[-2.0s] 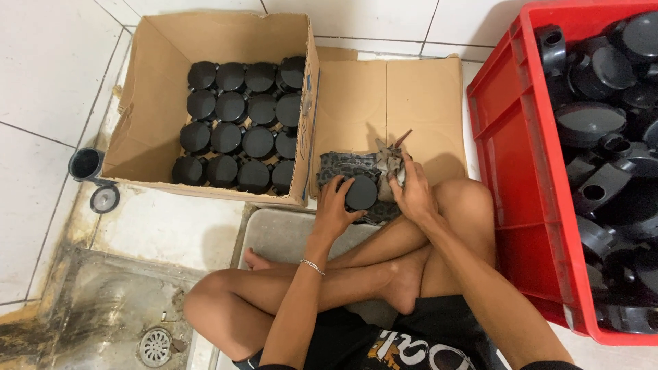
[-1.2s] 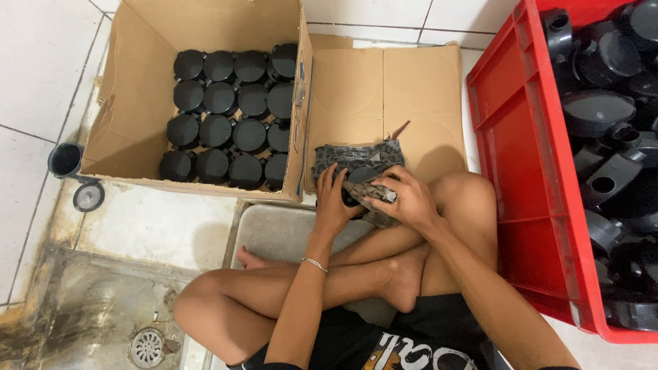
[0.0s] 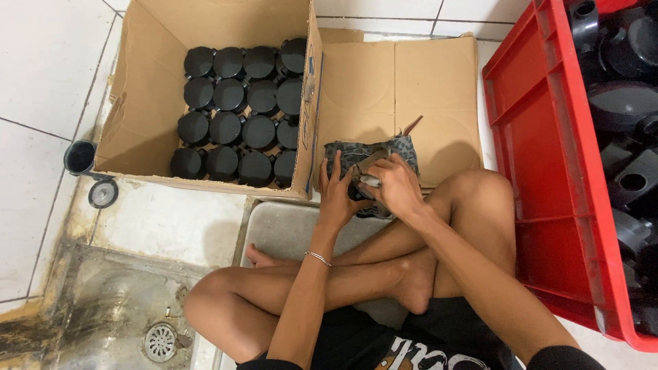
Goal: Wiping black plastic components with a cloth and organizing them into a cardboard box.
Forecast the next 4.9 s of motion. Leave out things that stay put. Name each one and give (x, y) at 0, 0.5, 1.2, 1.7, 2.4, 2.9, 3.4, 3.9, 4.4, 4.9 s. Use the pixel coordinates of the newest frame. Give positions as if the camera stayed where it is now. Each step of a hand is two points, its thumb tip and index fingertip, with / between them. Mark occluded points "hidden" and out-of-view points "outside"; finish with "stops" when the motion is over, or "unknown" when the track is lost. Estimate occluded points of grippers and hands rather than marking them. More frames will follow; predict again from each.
gray-brown wiping rag: (370, 177) (382, 181) (382, 175) (370, 183) (368, 178) (384, 175) (387, 186) (367, 178) (378, 177) (377, 180)
right hand: (366, 187)/(369, 179) (385, 181)/(375, 167) (380, 184)/(385, 165) (364, 196)/(360, 179) (361, 192)/(360, 173) (376, 178)/(379, 158) (385, 196)/(387, 176) (361, 198)/(363, 175) (376, 173)/(377, 154) (383, 164)/(384, 161)

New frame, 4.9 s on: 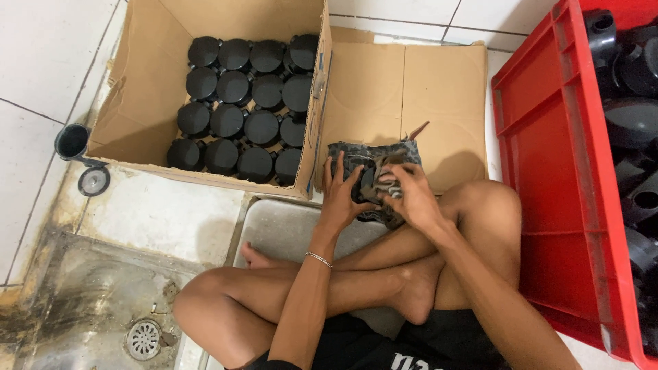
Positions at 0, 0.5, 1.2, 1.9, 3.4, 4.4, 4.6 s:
gray-brown wiping rag: (386, 185) (378, 179) (372, 177) (371, 179) (372, 178) (371, 179) (386, 183)
right hand: (393, 169)/(392, 166) (371, 188)/(369, 153) (364, 182)/(365, 152) (363, 180)/(364, 155) (364, 179)/(368, 150) (364, 199)/(366, 171) (381, 198)/(381, 172)

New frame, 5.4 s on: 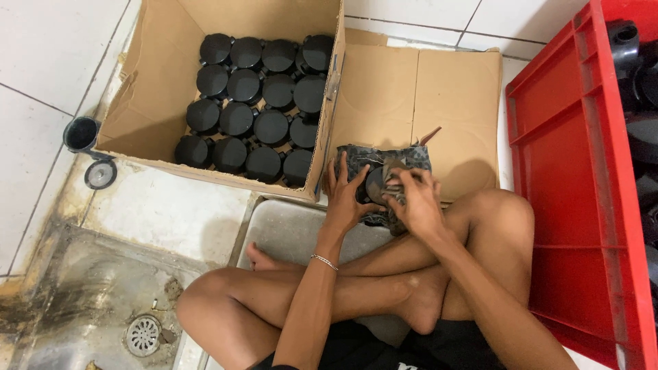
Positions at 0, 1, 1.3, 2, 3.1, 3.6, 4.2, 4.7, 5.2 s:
gray-brown wiping rag: (394, 186) (391, 180) (382, 180) (383, 177) (393, 187) (384, 176) (400, 182) (385, 186) (396, 181)
right hand: (389, 199)/(392, 174) (388, 181)/(390, 161) (378, 199)/(378, 180) (378, 189)/(379, 169) (390, 204)/(390, 187) (377, 183)/(378, 163) (397, 180)/(400, 158) (382, 207)/(380, 180) (390, 179)/(394, 158)

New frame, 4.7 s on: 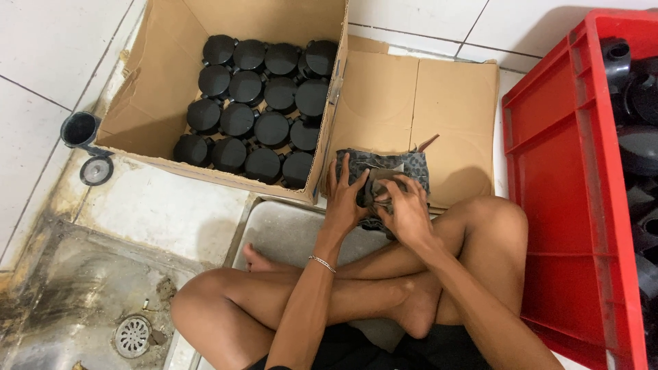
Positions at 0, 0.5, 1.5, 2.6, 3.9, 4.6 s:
gray-brown wiping rag: (383, 189) (395, 185) (388, 179) (381, 188) (391, 181) (398, 183)
right hand: (380, 210)/(378, 183) (388, 183)/(393, 162) (384, 184)/(388, 164) (375, 206)/(373, 185) (385, 178)/(388, 160) (394, 180)/(398, 163)

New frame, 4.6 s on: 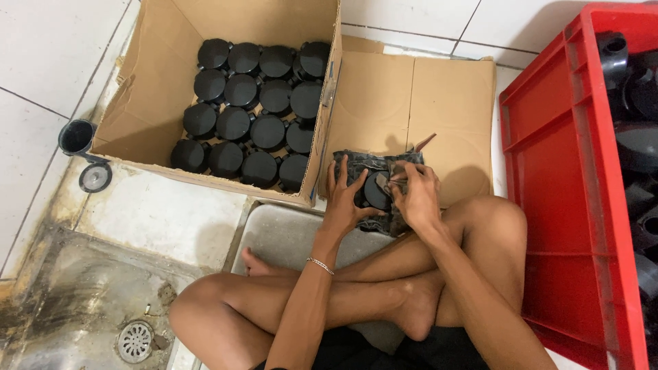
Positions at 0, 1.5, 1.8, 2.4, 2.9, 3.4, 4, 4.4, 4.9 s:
gray-brown wiping rag: (397, 185) (390, 190) (395, 181) (397, 192) (379, 181) (398, 189) (389, 193) (395, 190) (392, 197)
right hand: (393, 182)/(397, 164) (386, 208)/(386, 187) (390, 179)/(395, 160) (393, 204)/(396, 180) (373, 194)/(372, 170) (394, 191)/(395, 172) (384, 211)/(384, 192) (389, 186)/(386, 179) (384, 212)/(381, 214)

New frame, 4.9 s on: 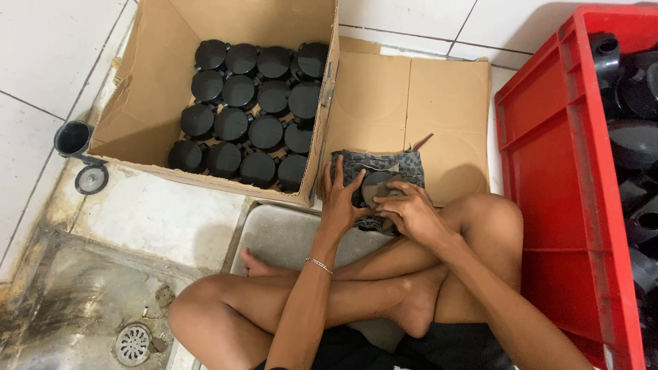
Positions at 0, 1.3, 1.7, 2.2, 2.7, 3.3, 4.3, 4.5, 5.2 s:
gray-brown wiping rag: (389, 196) (380, 183) (396, 196) (378, 184) (398, 188) (394, 196) (427, 175) (417, 178) (375, 194)
left hand: (372, 208)/(364, 170) (370, 204)/(363, 175) (379, 209)/(364, 169) (375, 208)/(363, 173) (384, 207)/(364, 170) (365, 190)/(354, 175) (384, 201)/(354, 172) (383, 213)/(361, 174) (369, 207)/(357, 176)
right hand: (381, 211)/(378, 213) (374, 192)/(371, 193) (395, 211)/(389, 213) (376, 192)/(370, 193) (400, 189)/(394, 185) (401, 182)/(397, 171) (452, 166)/(453, 153) (433, 174)/(431, 155) (374, 214)/(366, 204)

